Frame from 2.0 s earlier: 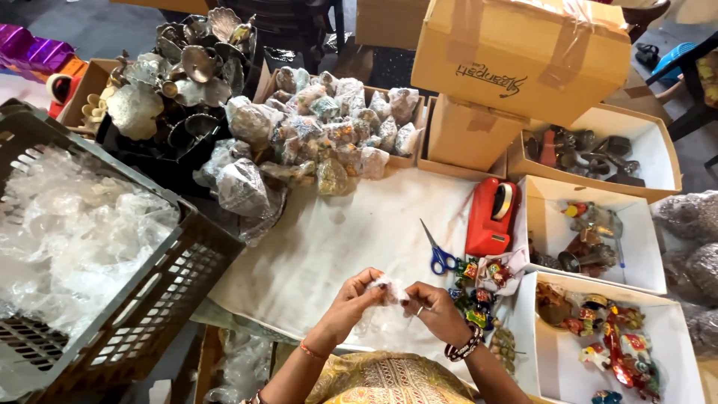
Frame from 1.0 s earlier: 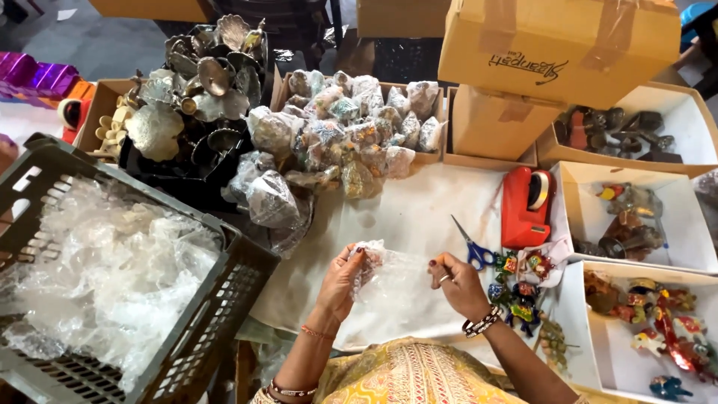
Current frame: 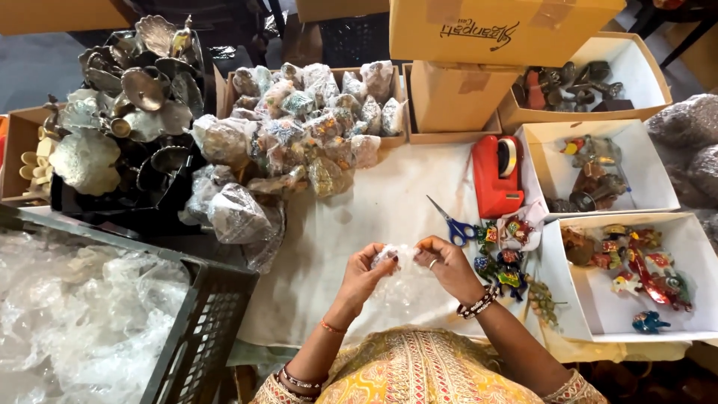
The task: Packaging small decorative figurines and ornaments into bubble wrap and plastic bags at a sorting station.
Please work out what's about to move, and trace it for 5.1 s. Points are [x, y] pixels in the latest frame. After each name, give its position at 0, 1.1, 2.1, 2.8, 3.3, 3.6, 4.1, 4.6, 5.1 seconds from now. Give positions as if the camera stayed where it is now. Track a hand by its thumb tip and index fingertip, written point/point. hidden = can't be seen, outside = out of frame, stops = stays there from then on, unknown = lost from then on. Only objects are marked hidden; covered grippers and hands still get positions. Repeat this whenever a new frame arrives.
small clear bubble wrap sheet: [399, 273] [389, 266] [378, 257] [363, 256] [357, 253] [361, 253] [365, 260] [367, 262] [365, 269]
blue-handled scissors: [452, 223] [452, 223] [452, 223] [432, 239] [398, 262] [389, 261] stops
left hand: [394, 260]/[394, 259] [381, 252]/[390, 242] [367, 235]/[369, 240] [354, 240]/[359, 242] [349, 236]/[354, 240] [353, 239]/[360, 238] [354, 242]/[360, 246] [360, 250]/[370, 232] [362, 251]/[369, 239]
right hand: [416, 255]/[413, 253] [407, 249]/[403, 255] [422, 236]/[421, 234] [436, 257]/[438, 245] [406, 298]/[404, 265] [400, 295]/[398, 262] [408, 285]/[402, 258] [407, 284]/[400, 261] [408, 289]/[396, 274]

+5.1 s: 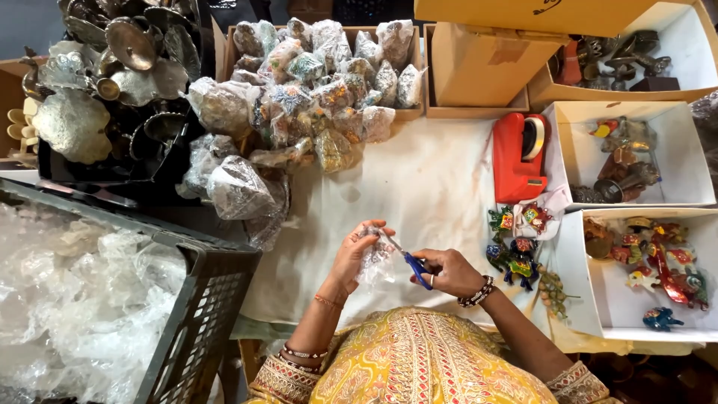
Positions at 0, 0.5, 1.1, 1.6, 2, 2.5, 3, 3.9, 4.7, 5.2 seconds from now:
small clear bubble wrap sheet: [377, 255] [368, 241] [387, 255] [377, 243] [409, 244] [410, 231] [400, 231] [404, 244] [399, 248] [402, 240]
blue-handled scissors: [407, 257] [437, 240] [428, 235] stops
left hand: [376, 236]/[383, 223] [365, 235]/[365, 224] [373, 234]/[376, 226] [337, 217]/[332, 205] [371, 227]/[381, 231] [405, 258]/[400, 231] [376, 231]/[377, 228] [283, 234]/[280, 228] [291, 262]/[289, 255] [320, 252]/[321, 249]
right hand: [420, 278]/[409, 261] [451, 258]/[456, 242] [414, 258]/[423, 256] [433, 239]/[428, 243] [437, 230]/[430, 233] [443, 227]/[435, 231] [435, 236]/[428, 241] stops

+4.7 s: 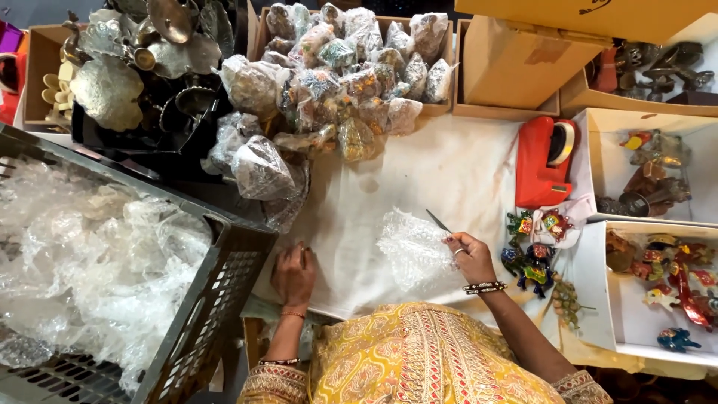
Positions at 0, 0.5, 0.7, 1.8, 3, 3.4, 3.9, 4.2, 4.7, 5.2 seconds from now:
small clear bubble wrap sheet: [413, 246] [416, 238] [414, 249] [419, 252] [432, 251] [439, 236] [402, 227] [414, 234] [419, 233] [423, 233]
left hand: [304, 250]/[303, 243] [333, 243]/[334, 240] [365, 233]/[380, 236] [383, 227]/[403, 240] [379, 232]/[399, 253] [408, 252]/[421, 296] [393, 230]/[399, 221] [407, 240]/[415, 232] [406, 234]/[413, 230] [387, 228]/[392, 224]
right hand: [449, 240]/[443, 243] [452, 236]/[445, 238] [447, 233]/[440, 236] [444, 241]/[436, 237] [455, 233]/[453, 229] [471, 222]/[470, 221] [427, 259]/[426, 260] [457, 224]/[432, 227] [450, 228]/[446, 229] [466, 225]/[463, 226]

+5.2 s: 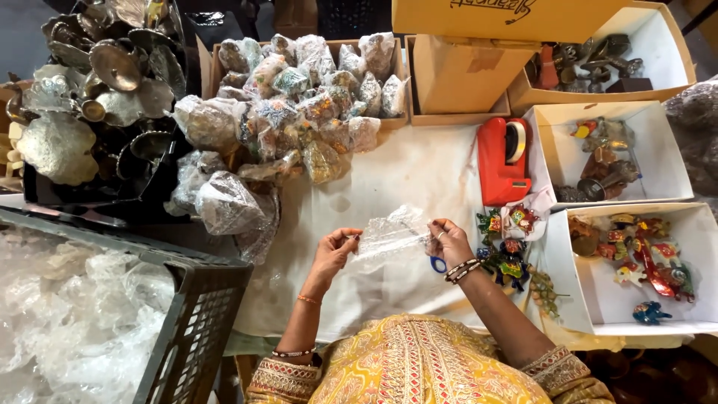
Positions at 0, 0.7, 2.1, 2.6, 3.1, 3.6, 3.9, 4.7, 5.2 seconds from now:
small clear bubble wrap sheet: [393, 238] [393, 260] [389, 264] [389, 253] [379, 243] [339, 223] [395, 253] [396, 265] [397, 259]
blue-handled scissors: [433, 255] [433, 255] [433, 255] [433, 255] [433, 242] [449, 277] [463, 301] stops
left hand: [356, 239]/[361, 234] [382, 250]/[381, 250] [376, 262]/[377, 257] [353, 236]/[373, 235] [379, 260]/[386, 262] [348, 232]/[352, 240] [395, 264]/[400, 264] [387, 271]/[401, 263] [375, 244]/[378, 247]
right hand: [432, 224]/[431, 225] [409, 244]/[409, 251] [424, 231]/[420, 237] [428, 226]/[424, 235] [415, 246]/[420, 230] [436, 282]/[443, 278] [410, 247]/[401, 241] [407, 248]/[396, 253] [419, 236]/[417, 240]

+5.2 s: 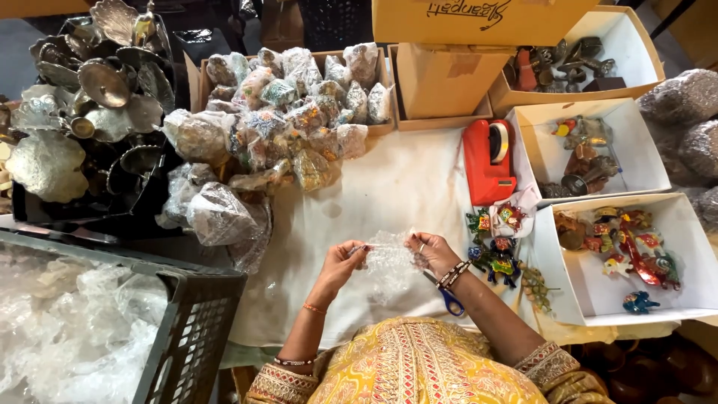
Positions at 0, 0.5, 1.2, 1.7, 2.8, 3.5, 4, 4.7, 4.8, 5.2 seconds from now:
small clear bubble wrap sheet: [389, 263] [381, 252] [381, 241] [386, 250] [382, 264] [390, 255] [376, 258] [384, 247] [380, 248] [381, 242]
left hand: [367, 248]/[371, 252] [353, 240]/[359, 240] [384, 265]/[393, 260] [396, 291]/[400, 272] [368, 283]/[373, 258] [399, 271]/[401, 243] [352, 262]/[342, 234] [356, 247]/[357, 247] [344, 240]/[348, 240] [336, 240]/[337, 238]
right hand: [411, 239]/[408, 243] [418, 241]/[412, 231] [404, 266]/[400, 260] [398, 263]/[397, 245] [400, 266]/[405, 230] [402, 281]/[410, 227] [398, 282]/[411, 228] [416, 273]/[417, 247] [418, 259]/[418, 250] [416, 236]/[413, 235]

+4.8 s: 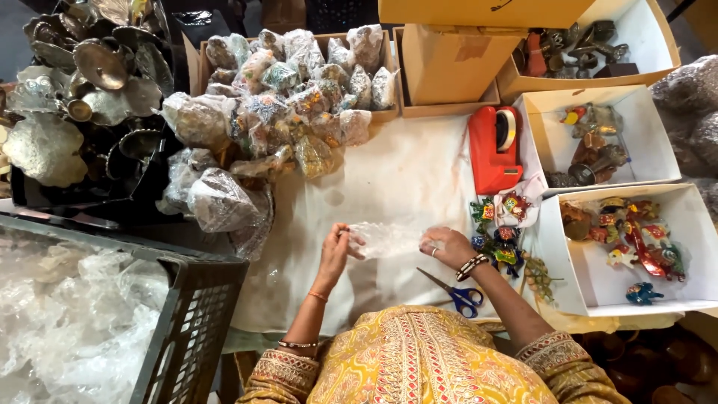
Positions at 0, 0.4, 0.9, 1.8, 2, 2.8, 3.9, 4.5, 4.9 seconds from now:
small clear bubble wrap sheet: [385, 239] [386, 233] [389, 216] [394, 245] [402, 253] [377, 222] [385, 217] stops
left hand: [348, 230]/[352, 230] [340, 230]/[341, 228] [385, 255]/[385, 229] [401, 254]/[403, 235] [401, 271]/[400, 236] [376, 247]/[361, 219] [384, 225]/[384, 197] [394, 261]/[392, 228] [395, 260]/[393, 227]
right hand: [423, 250]/[423, 241] [421, 226]/[418, 226] [430, 214]/[447, 193] [398, 278]/[404, 227] [408, 277]/[409, 224] [396, 253]/[391, 229] [398, 256]/[395, 230] [442, 235]/[445, 228] [505, 261]/[504, 245]

